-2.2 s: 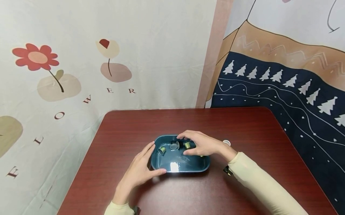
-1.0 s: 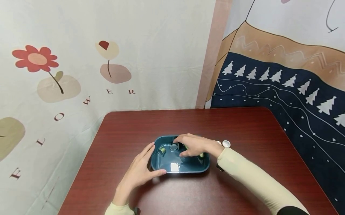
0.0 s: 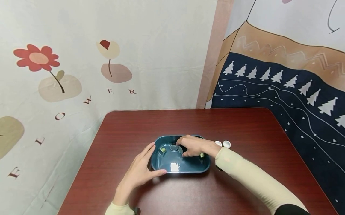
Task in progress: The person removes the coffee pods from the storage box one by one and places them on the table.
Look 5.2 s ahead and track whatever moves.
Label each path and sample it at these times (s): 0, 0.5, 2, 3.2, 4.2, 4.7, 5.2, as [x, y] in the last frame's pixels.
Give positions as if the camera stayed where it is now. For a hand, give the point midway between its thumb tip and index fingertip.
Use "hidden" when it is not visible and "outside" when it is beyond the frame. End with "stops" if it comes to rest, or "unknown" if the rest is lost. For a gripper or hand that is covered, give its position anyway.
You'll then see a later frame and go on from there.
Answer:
black coffee pod: [182, 149] [182, 150] [181, 149] [183, 147] [189, 145] [195, 142] [200, 142]
right hand: [173, 151] [175, 152] [174, 152] [178, 150] [184, 148] [190, 145] [196, 144]

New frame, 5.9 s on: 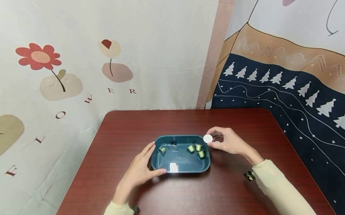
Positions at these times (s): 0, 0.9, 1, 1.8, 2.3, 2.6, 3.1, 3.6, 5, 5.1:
black coffee pod: [208, 139] [221, 137] [223, 138] [232, 139] [236, 141] [238, 142] [237, 144] stops
right hand: [203, 141] [216, 140] [217, 140] [226, 141] [231, 143] stops

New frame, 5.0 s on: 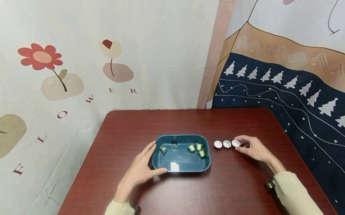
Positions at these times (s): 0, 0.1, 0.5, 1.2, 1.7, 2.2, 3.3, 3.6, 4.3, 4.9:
right hand: [230, 145] [230, 145] [231, 144] [231, 142] [231, 139] [228, 136] [211, 136] [207, 136] [195, 139] [185, 144]

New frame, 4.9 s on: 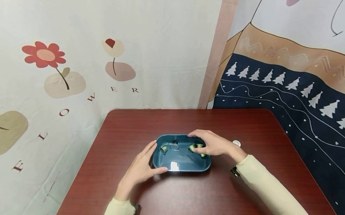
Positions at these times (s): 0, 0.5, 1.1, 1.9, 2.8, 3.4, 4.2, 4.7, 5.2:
right hand: [186, 143] [186, 147] [185, 149] [187, 150] [186, 151] [185, 148] [186, 147] stops

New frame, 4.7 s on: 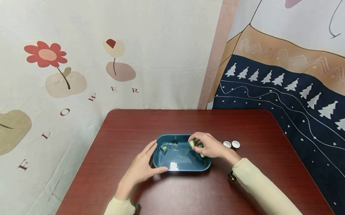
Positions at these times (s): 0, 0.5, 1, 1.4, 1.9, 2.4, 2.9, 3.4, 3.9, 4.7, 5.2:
green coffee pod: [192, 143] [193, 143] [195, 142] [197, 142] [199, 142] [202, 139] [210, 137] [219, 137] [231, 137] [244, 140] [246, 142]
right hand: [186, 146] [187, 145] [189, 144] [190, 144] [191, 144] [196, 142] [204, 139] [212, 138] [223, 138] [235, 140] [238, 143]

